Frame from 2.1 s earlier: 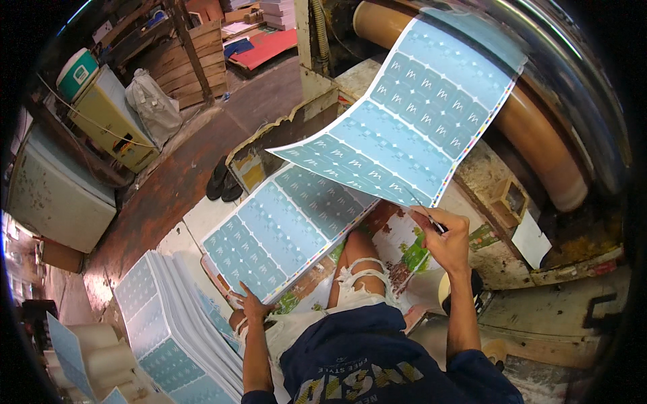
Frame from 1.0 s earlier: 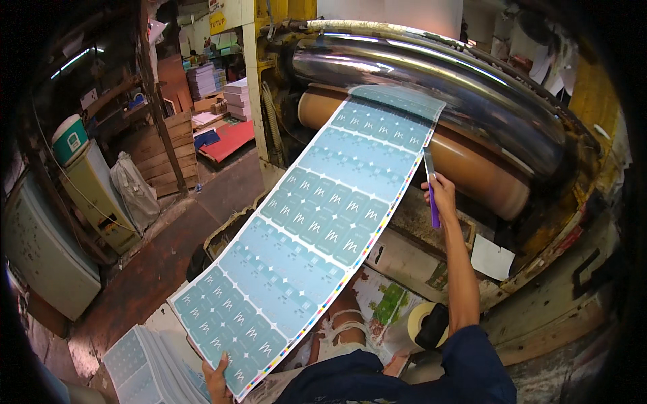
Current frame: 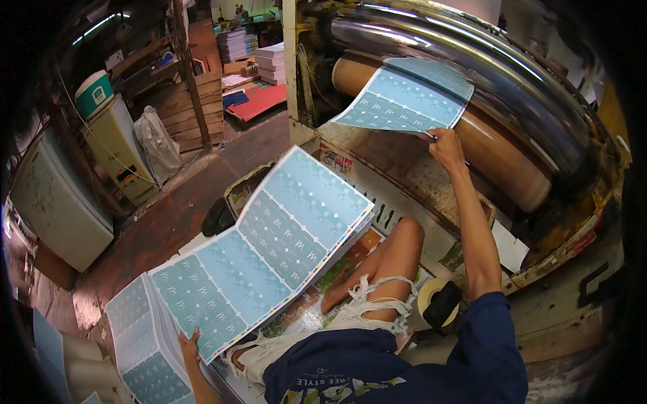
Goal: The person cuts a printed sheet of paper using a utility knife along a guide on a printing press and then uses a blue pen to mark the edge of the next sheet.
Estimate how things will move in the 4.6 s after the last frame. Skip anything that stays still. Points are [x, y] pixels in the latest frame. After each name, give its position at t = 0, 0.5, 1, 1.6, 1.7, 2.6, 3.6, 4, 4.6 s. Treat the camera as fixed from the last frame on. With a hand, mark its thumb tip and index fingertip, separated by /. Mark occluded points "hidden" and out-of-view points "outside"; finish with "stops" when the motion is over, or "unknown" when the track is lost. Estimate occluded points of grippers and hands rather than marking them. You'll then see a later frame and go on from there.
purple-handled knife: [427, 136] [402, 142] [382, 200] [372, 284] [368, 289] [394, 248] [441, 182] [443, 178] [422, 149]
blue printed sheet: [265, 258] [270, 248] [286, 247] [255, 244] hidden hidden hidden hidden hidden
blue printed sheet: [406, 104] [386, 105] [386, 127] [360, 171] [360, 173] [333, 187] [286, 231] [291, 238] [245, 232]
blue printed sheet: hidden hidden hidden hidden hidden hidden [417, 108] [417, 108] [415, 94]
left hand: [194, 329]/[187, 324] [220, 299]/[207, 294] [257, 315]/[222, 294] [293, 234]/[293, 226] [294, 242]/[298, 241] [233, 272]/[233, 264] [169, 324]/[159, 317] [168, 334]/[158, 323] [115, 322]/[108, 308]
right hand: [430, 140]/[424, 133] [411, 151]/[401, 142] [392, 203]/[384, 188] [331, 282]/[327, 274] [324, 290]/[319, 280] [382, 246]/[379, 258] [444, 168]/[439, 172] [445, 168]/[438, 171] [434, 146]/[428, 134]

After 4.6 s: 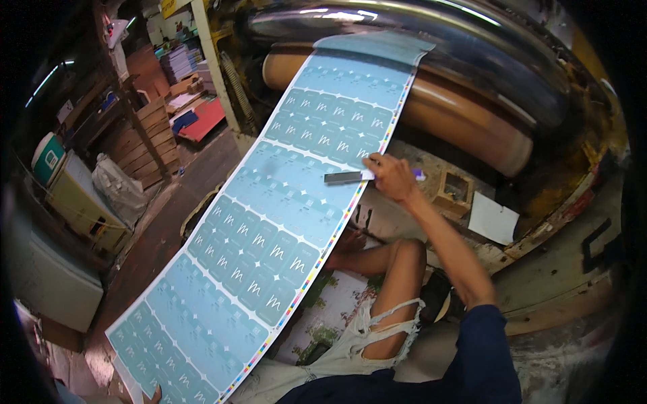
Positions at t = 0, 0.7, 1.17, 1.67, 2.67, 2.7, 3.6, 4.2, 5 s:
purple-handled knife: [366, 176] [375, 139] [291, 241] [279, 302] [306, 268] [314, 247] [410, 127] [413, 102] [313, 260]
blue printed sheet: [231, 288] [224, 298] [249, 278] [244, 303] [230, 305] [230, 305] hidden hidden hidden
blue printed sheet: [346, 109] [357, 93] [298, 187] [299, 212] [309, 206] [307, 204] [308, 235] [310, 258] [266, 299]
blue printed sheet: hidden hidden hidden hidden hidden hidden [358, 92] [365, 88] [290, 230]
left hand: [161, 393]/[152, 382] [165, 388]/[156, 380] [212, 328]/[211, 324] [254, 340]/[228, 324] [257, 307]/[252, 299] [255, 309]/[250, 301] [261, 329]/[254, 324] [261, 351]/[254, 347] [243, 352]/[215, 347]
right hand: [380, 167]/[370, 156] [387, 148]/[374, 137] [301, 246]/[292, 236] [291, 307]/[285, 291] [312, 272]/[310, 274] [319, 252]/[317, 257] [415, 130]/[415, 115] [409, 115]/[408, 111] [311, 269]/[319, 268]

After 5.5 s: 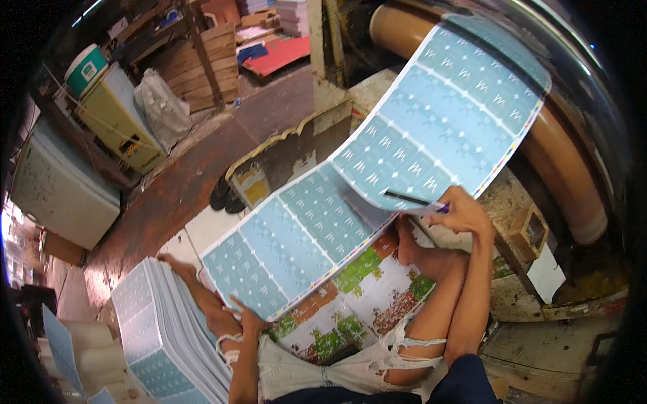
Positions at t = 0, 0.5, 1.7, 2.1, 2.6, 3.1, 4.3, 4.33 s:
purple-handled knife: [423, 203] [379, 223] [328, 340] [472, 212] [500, 212] [479, 176] [398, 216] [394, 221]
blue printed sheet: [295, 237] [214, 280] [214, 280] [214, 280] hidden hidden hidden hidden
blue printed sheet: [443, 126] [429, 124] [441, 148] [334, 233] [335, 249] [302, 259] [287, 243] [288, 245]
blue printed sheet: hidden hidden [452, 133] [452, 133] [452, 133] [442, 127] [428, 132] [426, 135]
left hand: [278, 318]/[236, 297] [245, 262]/[214, 233] [296, 296]/[289, 284] [242, 313]/[239, 301] [241, 322]/[238, 311] [214, 334]/[209, 327] [255, 326]/[219, 298] [258, 325]/[220, 298]
right hand: [428, 221]/[440, 220] [392, 236]/[400, 228] [378, 360]/[378, 330] [481, 203]/[474, 197] [486, 216]/[497, 206] [483, 194]/[473, 177] [414, 228]/[407, 219] [413, 233]/[406, 222]

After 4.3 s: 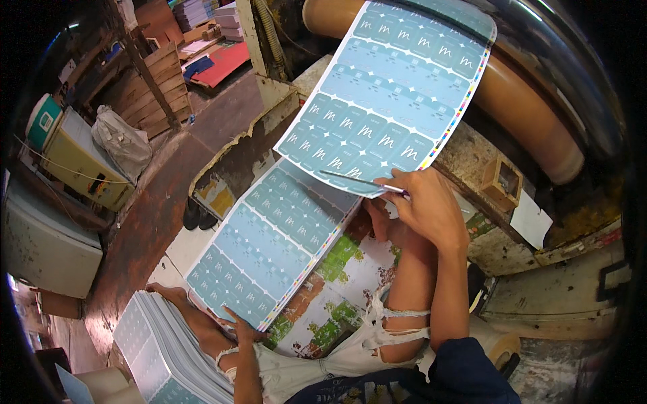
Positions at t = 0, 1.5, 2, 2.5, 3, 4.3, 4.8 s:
purple-handled knife: [374, 185] [368, 275] [473, 121] [470, 164] [460, 165] [412, 181] [420, 227]
blue printed sheet: [273, 240] [224, 302] [224, 302] hidden hidden hidden hidden
blue printed sheet: [389, 96] [361, 162] [322, 181] [322, 232] [311, 246] [268, 253] [270, 249]
blue printed sheet: hidden hidden [426, 78] [426, 78] [426, 78] [392, 107] [378, 132]
left hand: [261, 326]/[218, 307] [275, 294]/[264, 281] [237, 310]/[223, 298] [238, 346]/[227, 334] [229, 358]/[219, 348] [222, 320]/[218, 314] [262, 331]/[219, 313]
right hand: [395, 193]/[386, 184] [369, 301]/[366, 274] [481, 109]/[471, 114] [476, 151]/[466, 157] [459, 169]/[456, 171] [421, 191]/[411, 176] [433, 233]/[409, 210]

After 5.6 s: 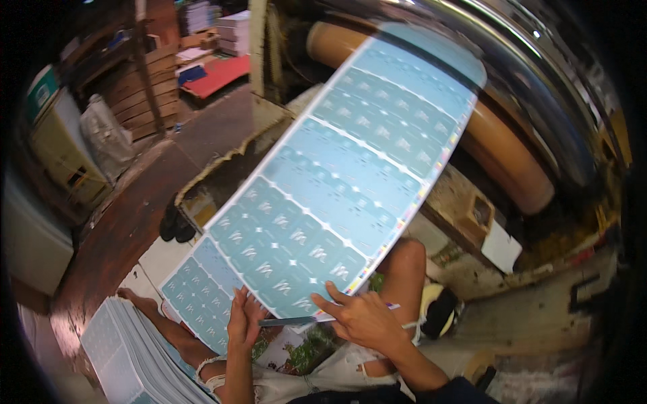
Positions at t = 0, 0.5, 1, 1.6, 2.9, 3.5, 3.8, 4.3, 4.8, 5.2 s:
purple-handled knife: [318, 318] [317, 310] [390, 269] [463, 160] [447, 147] [398, 238] [377, 259] [357, 278] [350, 298] outside
blue printed sheet: [339, 182] [337, 181] [312, 197] [294, 233] [288, 229] [262, 252] [257, 264] [327, 202] [327, 202] hidden
blue printed sheet: hidden hidden [426, 86] [426, 86] [437, 72] [401, 128] [400, 129] [388, 136] [379, 131] [329, 201]
left hand: [246, 290]/[256, 279] [230, 304]/[221, 292] [217, 327]/[209, 314] [204, 351]/[188, 342] [219, 330]/[204, 328] [240, 323]/[198, 306] [265, 326]/[219, 301] [261, 237]/[277, 218] [286, 262]/[292, 259] [175, 306]/[167, 293]
right hand: [337, 320]/[318, 292] [328, 327]/[319, 305] [394, 285]/[396, 270] [464, 151]/[459, 152] [457, 150]/[448, 131] [410, 236]/[399, 216] [394, 262]/[380, 232] [372, 279]/[359, 253] [362, 295]/[346, 271] outside/[275, 394]

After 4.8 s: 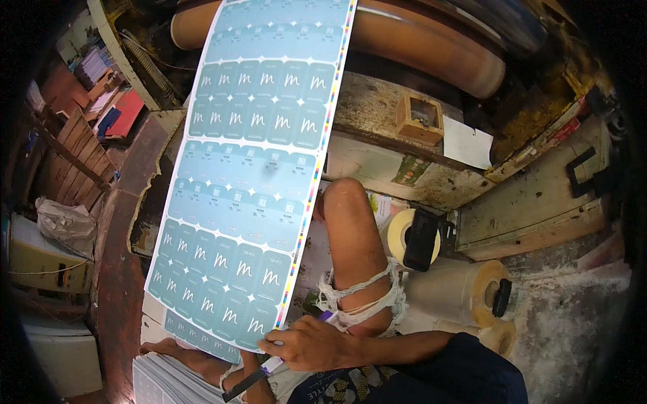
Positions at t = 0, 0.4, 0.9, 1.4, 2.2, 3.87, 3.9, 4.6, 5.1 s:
purple-handled knife: [273, 365] outside [442, 243] [453, 241] [447, 221] [218, 398] [210, 401] [467, 176] [457, 305]
blue printed sheet: [251, 151] [226, 268] [211, 250] [210, 274] [208, 316] [185, 340] [179, 344] hidden hidden
blue printed sheet: hidden hidden [265, 77] [265, 77] [265, 77] [144, 394] [133, 382] [233, 147] [202, 292]
left hand: [223, 328]/[233, 310] [172, 396]/[163, 383] [199, 385]/[192, 374] [205, 390]/[202, 386] [207, 401]/[204, 400] [180, 380]/[177, 377] [179, 378]/[177, 374] [202, 341]/[192, 329] outside
right hand: [284, 357]/[262, 341] outside [427, 239]/[429, 240] [440, 235]/[442, 234] [427, 220]/[433, 219] [228, 393]/[203, 387] [224, 397]/[201, 391] [447, 182]/[445, 185] [437, 306]/[441, 302]

